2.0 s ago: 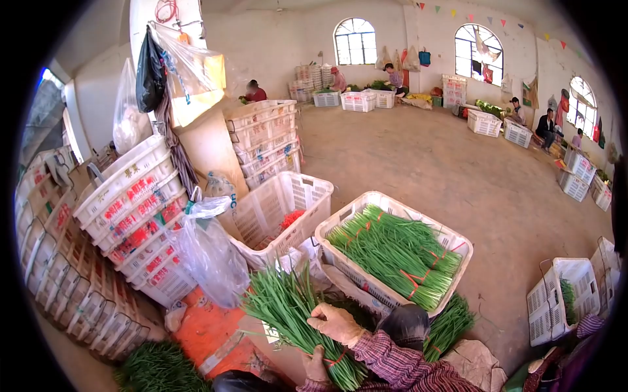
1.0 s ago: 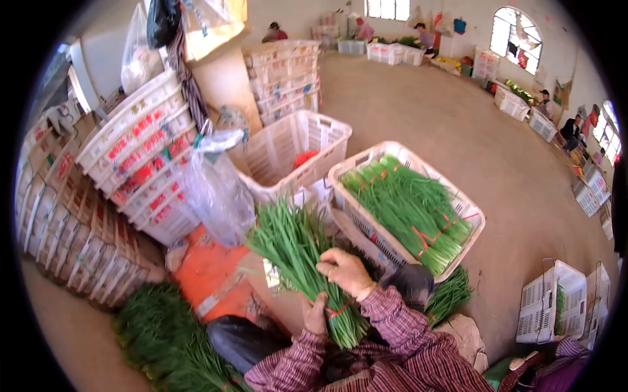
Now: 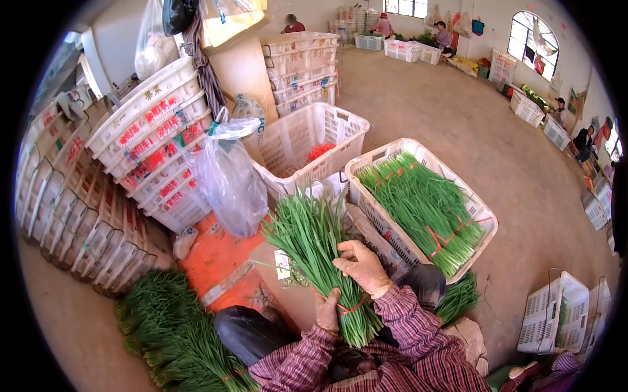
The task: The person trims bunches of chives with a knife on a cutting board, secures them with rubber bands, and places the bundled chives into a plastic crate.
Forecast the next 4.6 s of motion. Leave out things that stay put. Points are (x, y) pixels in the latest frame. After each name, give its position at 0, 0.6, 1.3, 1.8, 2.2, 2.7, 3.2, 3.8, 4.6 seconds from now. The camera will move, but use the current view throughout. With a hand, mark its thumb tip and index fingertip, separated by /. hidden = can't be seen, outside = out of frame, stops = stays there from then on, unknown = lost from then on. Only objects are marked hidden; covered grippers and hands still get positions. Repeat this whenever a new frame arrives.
bunch of green chives with a red band: (323, 267) (325, 269) (306, 272) (308, 268) (314, 268) stops
left hand: (335, 290)/(331, 279) (333, 289)/(334, 280) (312, 282)/(324, 277) (320, 284)/(322, 279) (322, 285)/(327, 282) (326, 290)/(333, 287) (327, 293)/(325, 285) (316, 288)/(318, 298) (321, 288)/(324, 280)
right hand: (336, 260)/(338, 249) (337, 259)/(340, 258) (366, 235)/(368, 230) (343, 309)/(331, 297) (340, 309)/(336, 301) (337, 316)/(336, 310) (336, 317)/(337, 309) (361, 279)/(368, 269) (339, 305)/(346, 285)

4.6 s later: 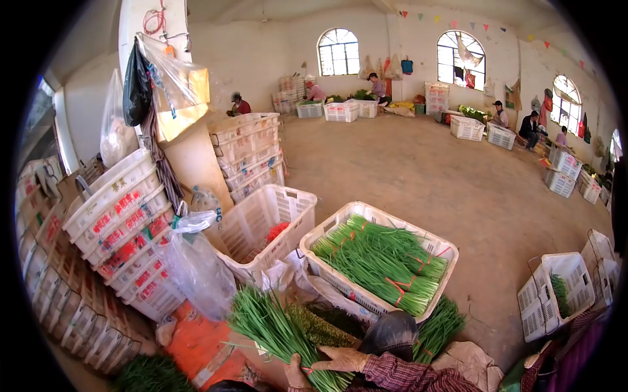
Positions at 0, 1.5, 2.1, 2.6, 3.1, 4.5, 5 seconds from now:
bunch of green chives with a red band: (286, 339) (286, 339) (289, 335) (289, 335) (290, 335) (301, 319) (287, 338)
left hand: (295, 354)/(298, 347) (297, 355)/(296, 347) (302, 353)/(302, 346) (302, 355)/(296, 346) (303, 354)/(301, 346) (295, 345)/(305, 341) (283, 341)/(285, 334)
right hand: (314, 365)/(319, 347) (312, 372)/(311, 352) (315, 372)/(318, 351) (315, 372)/(313, 348) (316, 371)/(314, 348) (317, 328)/(305, 331) (316, 355)/(306, 347)

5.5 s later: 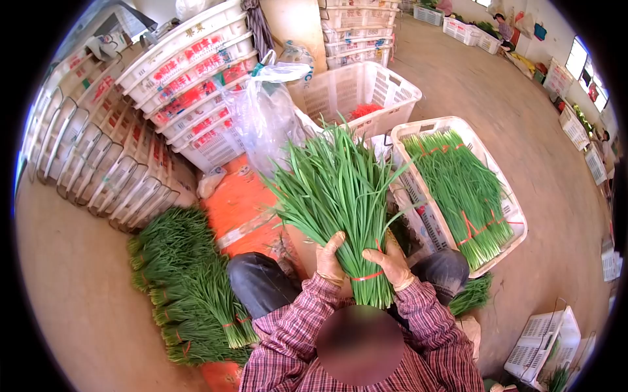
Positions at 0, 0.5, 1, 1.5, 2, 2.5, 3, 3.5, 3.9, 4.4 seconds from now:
left hand: (341, 235)/(339, 221) (347, 235)/(341, 222) (352, 237)/(346, 225) (354, 241)/(351, 227) (357, 243)/(353, 227) (360, 243)/(355, 227) stops
right hand: (365, 251)/(366, 229) (378, 235)/(394, 208) (347, 232)/(346, 218) (341, 224)/(343, 208) (341, 224)/(345, 213) (343, 226)/(345, 214) (345, 226)/(349, 220) (347, 231)/(350, 226) (348, 228)/(349, 218) (352, 228)/(357, 224)

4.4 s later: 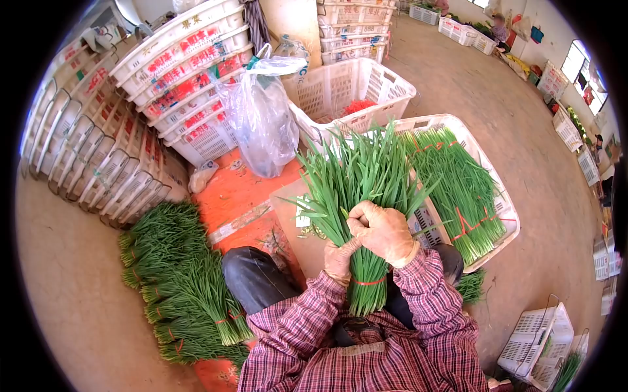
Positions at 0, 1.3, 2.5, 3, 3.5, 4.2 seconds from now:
bunch of green chives with a red band: (361, 213) (367, 217) (349, 214) (349, 223) (373, 201) (345, 215)
left hand: (360, 238)/(355, 224) (364, 232)/(355, 216) (337, 223)/(339, 212) (337, 227)/(349, 218) (348, 213)/(360, 213) (321, 216)/(339, 212)
right hand: (351, 222)/(356, 218) (392, 239)/(395, 234) (381, 262)/(383, 247) (366, 272)/(370, 257) (476, 369)/(477, 369) (468, 351)/(466, 355)

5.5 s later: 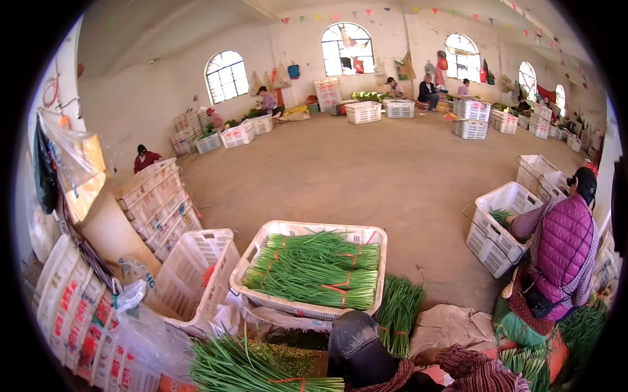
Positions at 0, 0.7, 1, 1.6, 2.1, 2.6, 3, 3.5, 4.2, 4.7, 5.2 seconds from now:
bunch of green chives with a red band: hidden (260, 379) (260, 378) (266, 377) (271, 373) (267, 364) (265, 363) (268, 365) (267, 353) (267, 365) (269, 364)
right hand: (410, 365)/(415, 367) (407, 371)/(406, 366) (408, 371)/(407, 365) (398, 345)/(396, 340) (323, 387)/(319, 373) outside/(314, 373) (307, 385)/(302, 381) (305, 378)/(302, 382) (287, 367)/(276, 359) (294, 377)/(285, 369) (297, 384)/(302, 367)

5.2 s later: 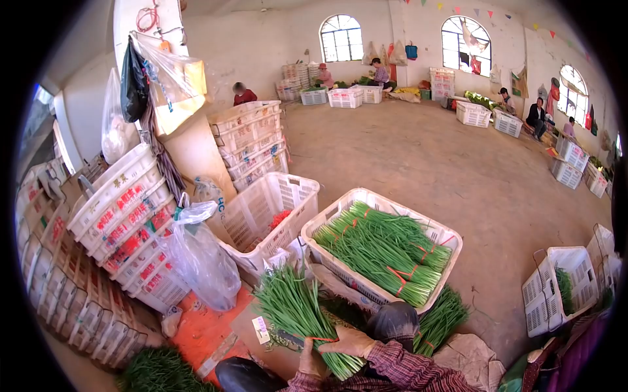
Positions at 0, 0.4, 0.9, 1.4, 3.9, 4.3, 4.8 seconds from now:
bunch of green chives with a red band: (306, 320) (291, 326) (282, 328) (283, 328) hidden (282, 306) (276, 307)
left hand: (310, 338)/(321, 329) (294, 336)/(308, 327) (273, 337)/(295, 317) (271, 338)/(294, 319) unknown
right hand: (322, 350)/(334, 335) (316, 355)/(324, 322) (316, 356)/(317, 324) (323, 344)/(323, 327) (353, 333)/(352, 325) (347, 319)/(345, 316) (340, 315)/(336, 308)

